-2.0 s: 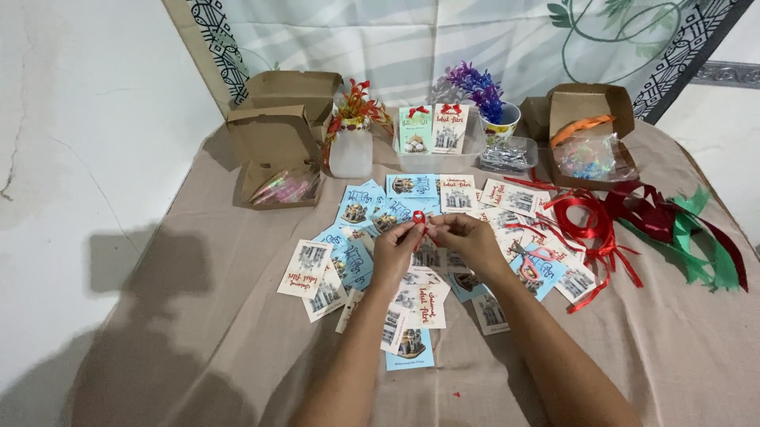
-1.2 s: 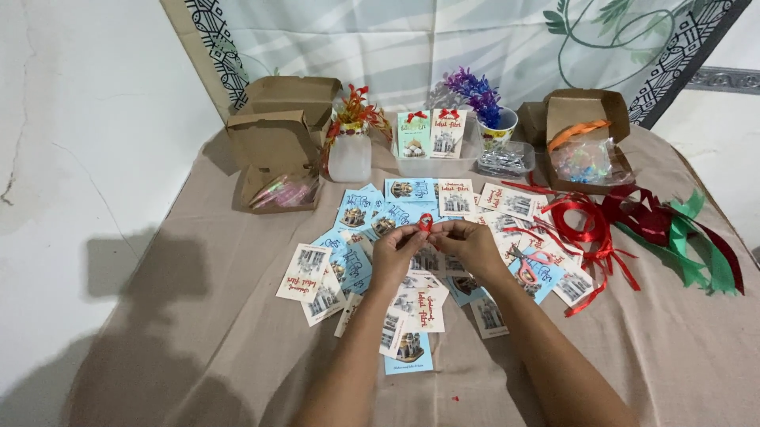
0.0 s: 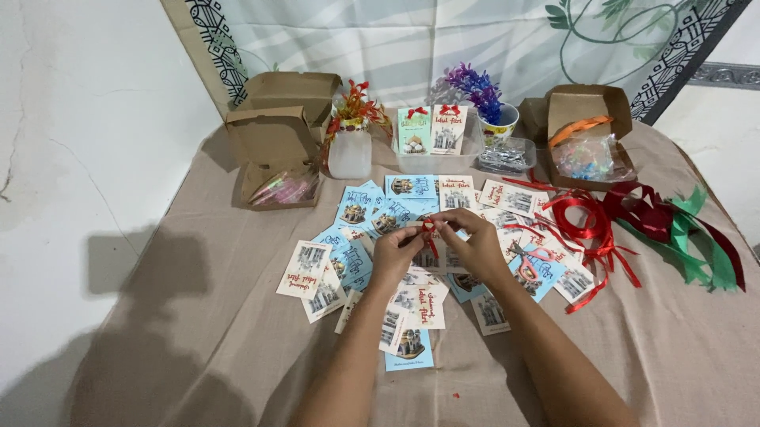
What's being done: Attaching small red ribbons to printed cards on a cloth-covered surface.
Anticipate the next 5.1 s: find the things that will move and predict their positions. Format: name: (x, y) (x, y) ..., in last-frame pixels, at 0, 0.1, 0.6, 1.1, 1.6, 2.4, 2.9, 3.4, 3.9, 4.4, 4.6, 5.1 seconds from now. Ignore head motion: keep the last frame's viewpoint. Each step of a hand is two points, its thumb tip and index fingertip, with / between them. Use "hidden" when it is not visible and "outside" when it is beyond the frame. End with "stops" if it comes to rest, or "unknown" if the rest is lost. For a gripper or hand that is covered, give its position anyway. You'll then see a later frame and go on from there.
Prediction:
right hand: (437, 224)/(431, 217) (437, 224)/(433, 217) (431, 235)/(432, 228) (433, 231)/(431, 230) (445, 231)/(430, 221) (430, 236)/(429, 229) (433, 230)/(431, 228) (438, 234)/(425, 227) (428, 245)/(432, 216) (431, 232)/(428, 220) stops

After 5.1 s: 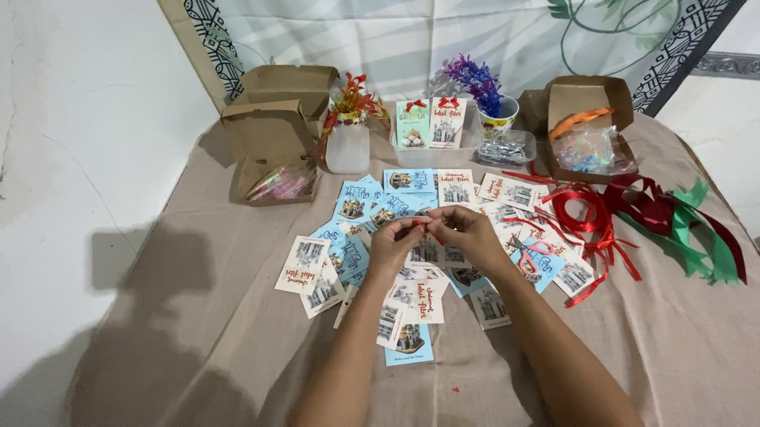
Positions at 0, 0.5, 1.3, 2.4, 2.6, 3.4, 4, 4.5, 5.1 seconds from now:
small red ribbon bow: (423, 223) (428, 226) (425, 225) (432, 229) (432, 230) (436, 229) (438, 230) (437, 230) (425, 220)
small pink-handled scissors: (528, 251) (528, 251) (528, 251) (533, 251) (527, 249) (535, 253) (532, 250) (531, 239) (440, 245)
right hand: (431, 228)/(428, 218) (435, 227)/(432, 220) (432, 231)/(430, 224) (531, 262)/(535, 246) (525, 266)/(532, 248) (528, 265)/(538, 251) (525, 269)/(533, 251) (525, 250)/(528, 238) (435, 252)/(434, 252)

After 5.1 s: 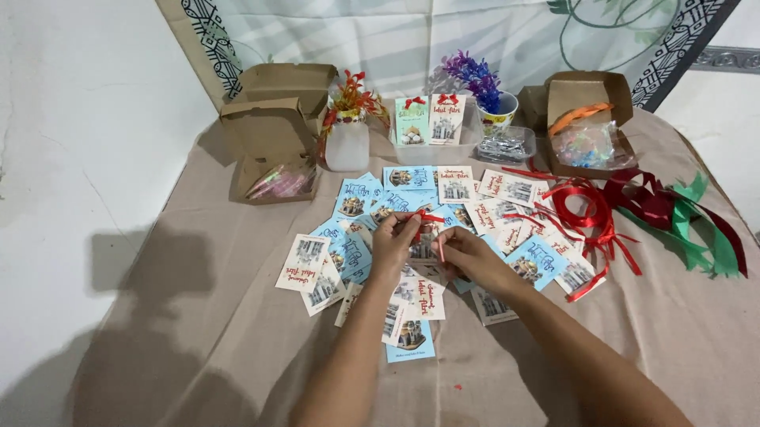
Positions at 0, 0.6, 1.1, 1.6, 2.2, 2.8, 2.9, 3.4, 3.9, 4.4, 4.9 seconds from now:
small pink-handled scissors: (439, 242) (443, 241) (446, 241) (447, 242) (445, 243) (487, 239) (512, 238) (535, 242) (544, 258) stops
left hand: (416, 218)/(418, 217) (421, 221)/(422, 218) (423, 222)/(423, 219) (422, 222)/(421, 219) (419, 221)/(419, 218) (419, 220)/(418, 217) (419, 222)/(417, 217) (430, 229)/(428, 224) (433, 230)/(432, 225) stops
right hand: (435, 249)/(433, 249) (440, 244)/(437, 243) (442, 243)/(440, 243) (444, 246)/(441, 243) (443, 249)/(441, 245) (495, 247)/(487, 233) (517, 246)/(516, 236) (543, 259)/(541, 249) (435, 234)/(426, 217) (444, 226)/(439, 221) (443, 225)/(438, 224)

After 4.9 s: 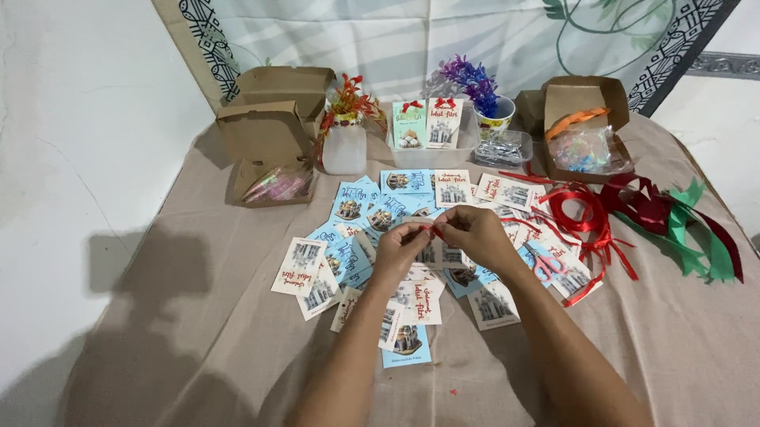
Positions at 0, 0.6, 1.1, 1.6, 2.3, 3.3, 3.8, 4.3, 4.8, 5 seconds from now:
left hand: (429, 233)/(433, 227) (428, 230)/(429, 228) (429, 230)/(429, 229) (426, 227)/(426, 227) (427, 231)/(427, 230) (433, 240)/(432, 235) (439, 245)/(435, 241) (432, 238)/(431, 234) stops
right hand: (441, 229)/(436, 228) (440, 242)/(438, 234) (436, 234)/(435, 223) (437, 237)/(434, 233) (431, 249)/(432, 240) (435, 233)/(431, 227) (440, 237)/(438, 233) (448, 228)/(444, 223) (439, 236)/(434, 228) (437, 233)/(432, 221)

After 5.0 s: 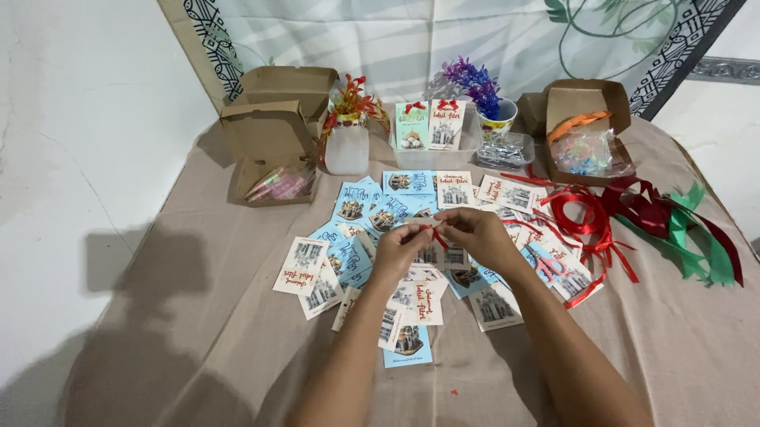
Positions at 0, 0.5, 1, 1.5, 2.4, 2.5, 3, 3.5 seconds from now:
left hand: (435, 233)/(434, 233) (428, 223)/(427, 224) (434, 228)/(432, 227) (437, 230)/(434, 227) (427, 222)/(426, 228) (424, 218)/(425, 226) (429, 221)/(428, 225) (433, 228)/(431, 228)

